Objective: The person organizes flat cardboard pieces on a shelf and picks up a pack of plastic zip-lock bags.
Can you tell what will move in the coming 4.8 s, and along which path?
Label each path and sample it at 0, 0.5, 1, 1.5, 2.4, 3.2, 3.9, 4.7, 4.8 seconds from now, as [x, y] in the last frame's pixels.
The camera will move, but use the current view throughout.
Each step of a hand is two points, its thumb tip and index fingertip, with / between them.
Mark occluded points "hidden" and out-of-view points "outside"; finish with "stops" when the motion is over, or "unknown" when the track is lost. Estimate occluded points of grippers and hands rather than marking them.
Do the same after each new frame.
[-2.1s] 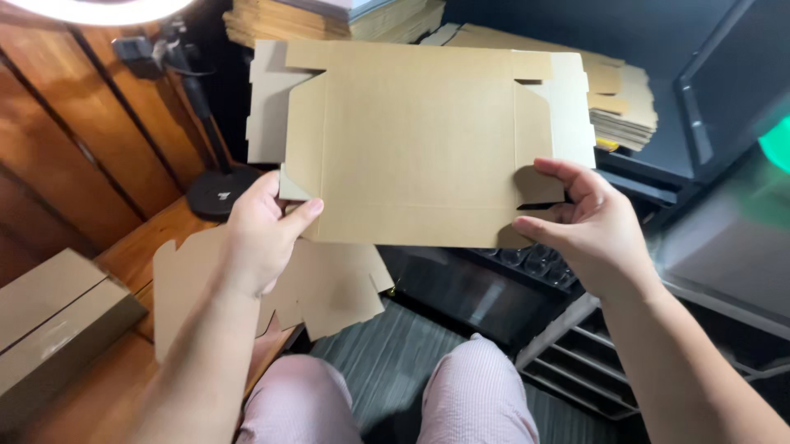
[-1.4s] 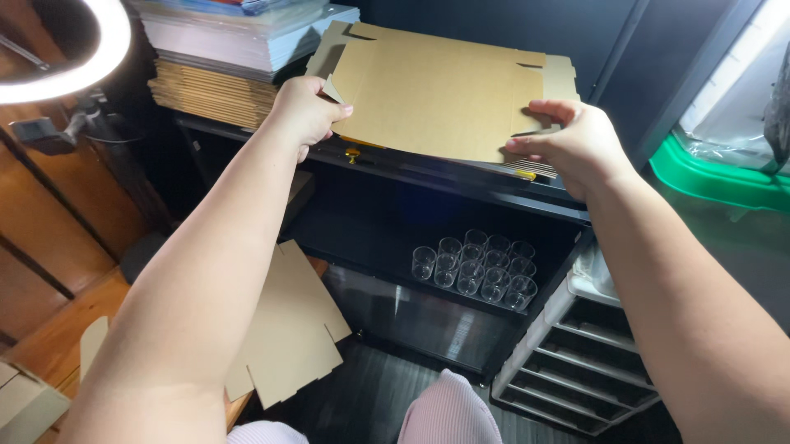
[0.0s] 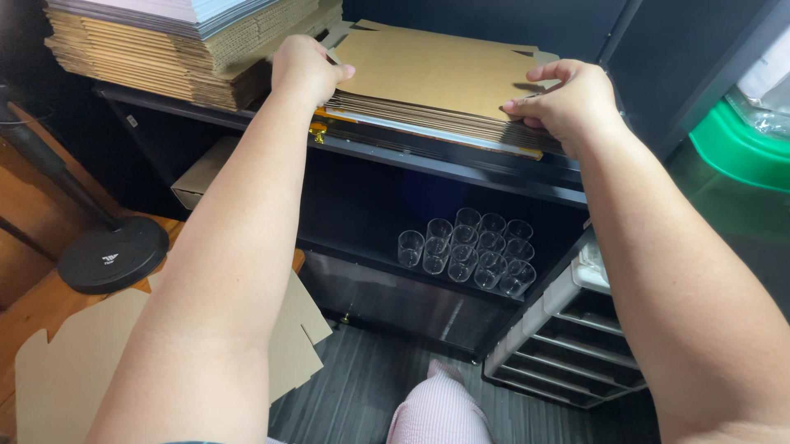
flat brown cardboard box blank: [434, 70] [438, 73] [438, 73] [450, 105] [450, 105] hidden hidden hidden hidden
flat brown cardboard box blank: [279, 339] [279, 339] [279, 339] [279, 339] [279, 339] [279, 339] [142, 381] [136, 385] [136, 384]
left hand: [354, 68]/[325, 59] [347, 66]/[328, 64] [349, 76]/[325, 67] [342, 55]/[320, 49] [289, 382]/[266, 350] [285, 406]/[271, 365] [285, 406]/[274, 367] [280, 388]/[280, 372] [278, 384]/[282, 380]
right hand: [500, 106]/[526, 79] [500, 109]/[524, 83] [503, 111]/[539, 70] [524, 72]/[542, 74] [323, 321]/[323, 317] [304, 388]/[292, 353] [302, 389]/[295, 356] [296, 387]/[296, 366] [296, 391]/[291, 363]

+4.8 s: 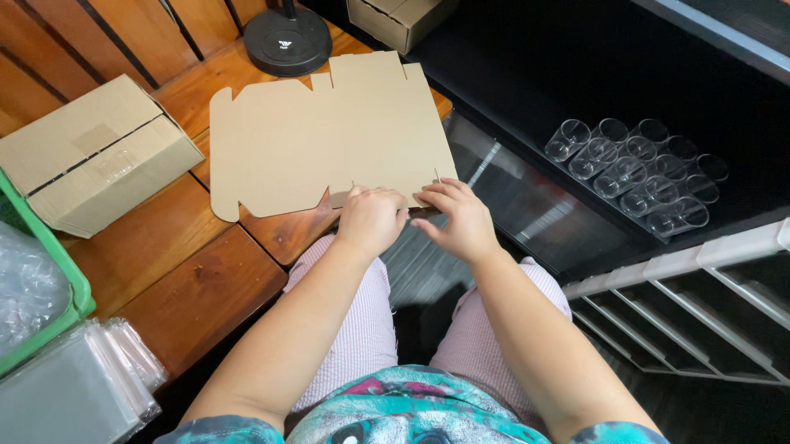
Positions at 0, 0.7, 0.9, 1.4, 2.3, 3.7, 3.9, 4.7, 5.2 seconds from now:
flat brown cardboard box blank: [332, 138] [333, 133] [331, 131] [331, 121] [408, 124] [377, 100] [376, 101] [448, 54] outside
left hand: [402, 210]/[404, 209] [302, 163]/[292, 156] [243, 186]/[217, 181] [167, 155]/[211, 136] [379, 141]/[371, 148] [379, 142]/[365, 138] [333, 126]/[318, 127] [318, 116]/[298, 81] outside
right hand: [415, 222]/[419, 197] [419, 196]/[412, 179] [421, 191]/[415, 176] [420, 194]/[413, 178] [421, 197]/[415, 181] [448, 177]/[473, 154] [448, 177]/[474, 154] [562, 160]/[613, 108] outside

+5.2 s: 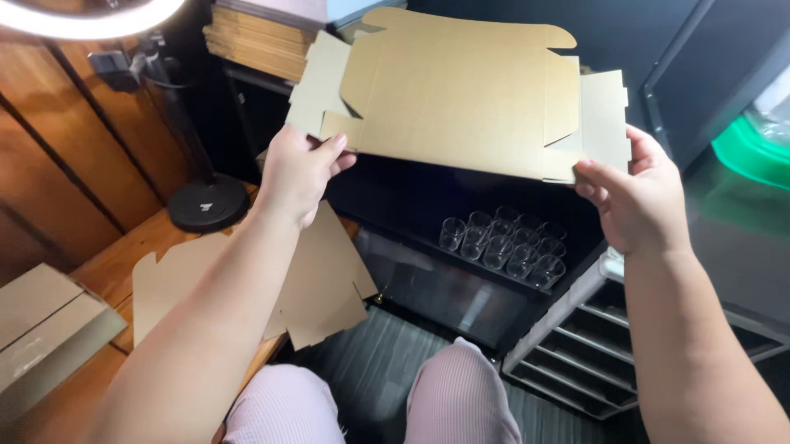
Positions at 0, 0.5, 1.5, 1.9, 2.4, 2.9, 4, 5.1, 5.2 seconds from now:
flat brown cardboard box blank: [459, 99] [505, 45] [496, 71] [497, 74] [499, 73] [499, 73] [505, 79] hidden hidden
left hand: [342, 136]/[346, 124] [396, 52]/[388, 54] [405, 61]/[386, 49] [407, 67]/[369, 46] [410, 68]/[397, 60] [408, 67]/[396, 61] [309, 296]/[304, 289] [338, 340]/[325, 299] [337, 339]/[326, 299]
right hand: [581, 164]/[599, 121] [601, 101]/[625, 75] [581, 104]/[606, 80] [584, 108]/[621, 72] [584, 110]/[626, 79] [586, 106]/[623, 88] [378, 280]/[374, 274] [349, 336]/[346, 304] [349, 335]/[346, 304]

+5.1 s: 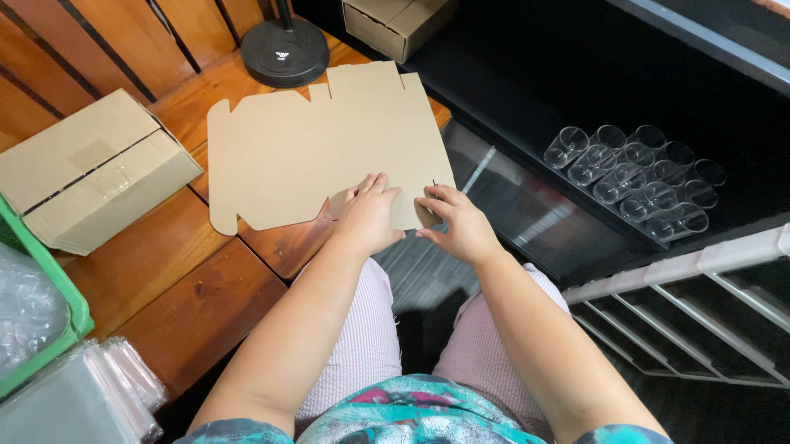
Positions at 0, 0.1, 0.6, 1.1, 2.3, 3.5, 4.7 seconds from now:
flat brown cardboard box blank: [331, 150] [331, 150] [331, 150] [333, 150] [319, 143] [359, 139] [401, 130]
left hand: [405, 238]/[398, 191] [404, 237]/[399, 191] [402, 235]/[399, 192] [407, 229]/[400, 194] [313, 202]/[324, 228] [363, 166]/[331, 125] [359, 165]/[349, 144]
right hand: [417, 236]/[419, 202] [417, 235]/[420, 201] [418, 232]/[421, 202] [419, 224]/[421, 203] [419, 201]/[413, 186] [419, 214]/[405, 197] [444, 189]/[454, 176]

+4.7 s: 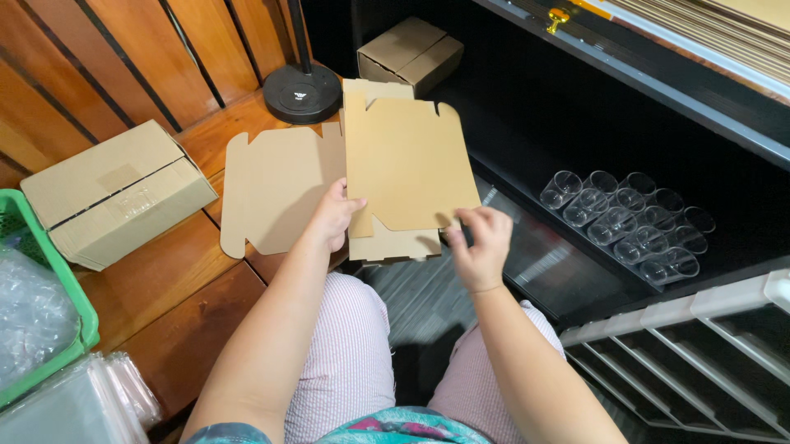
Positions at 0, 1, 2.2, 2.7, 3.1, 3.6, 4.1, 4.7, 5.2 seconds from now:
flat brown cardboard box blank: [407, 169] [412, 220] [421, 155] [600, 41] outside outside outside outside outside
left hand: [367, 199]/[359, 178] [344, 192]/[362, 184] [331, 198]/[299, 161] [430, 95]/[394, 25] outside outside outside outside outside
right hand: [446, 225]/[455, 214] [504, 201]/[504, 185] [498, 227]/[523, 195] [668, 187]/[713, 145] outside outside outside outside outside

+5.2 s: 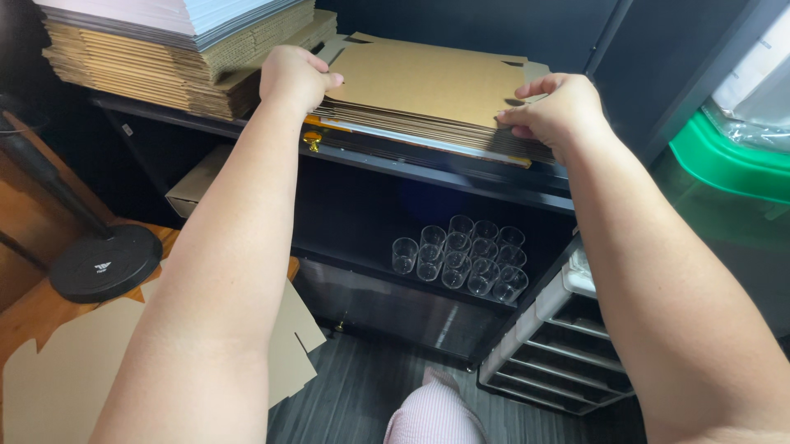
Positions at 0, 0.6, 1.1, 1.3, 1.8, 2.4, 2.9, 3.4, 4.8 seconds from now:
flat brown cardboard box blank: [279, 348] [279, 348] [279, 348] [279, 348] [279, 348] [279, 348] [279, 348] [279, 348] [133, 376]
left hand: [342, 78]/[327, 74] [346, 86]/[334, 81] [310, 76]/[296, 67] [292, 202]/[282, 188] [225, 358]/[214, 349] [285, 405]/[260, 359] [283, 410]/[265, 359] [281, 407]/[264, 360] [104, 436]/[172, 443]
right hand: [497, 118]/[515, 97] [497, 121]/[516, 102] [520, 71]/[532, 59] [455, 156]/[464, 140] [311, 333]/[308, 326] [302, 368]/[305, 338] [298, 396]/[293, 354] [302, 394]/[296, 355] [295, 362]/[281, 346]

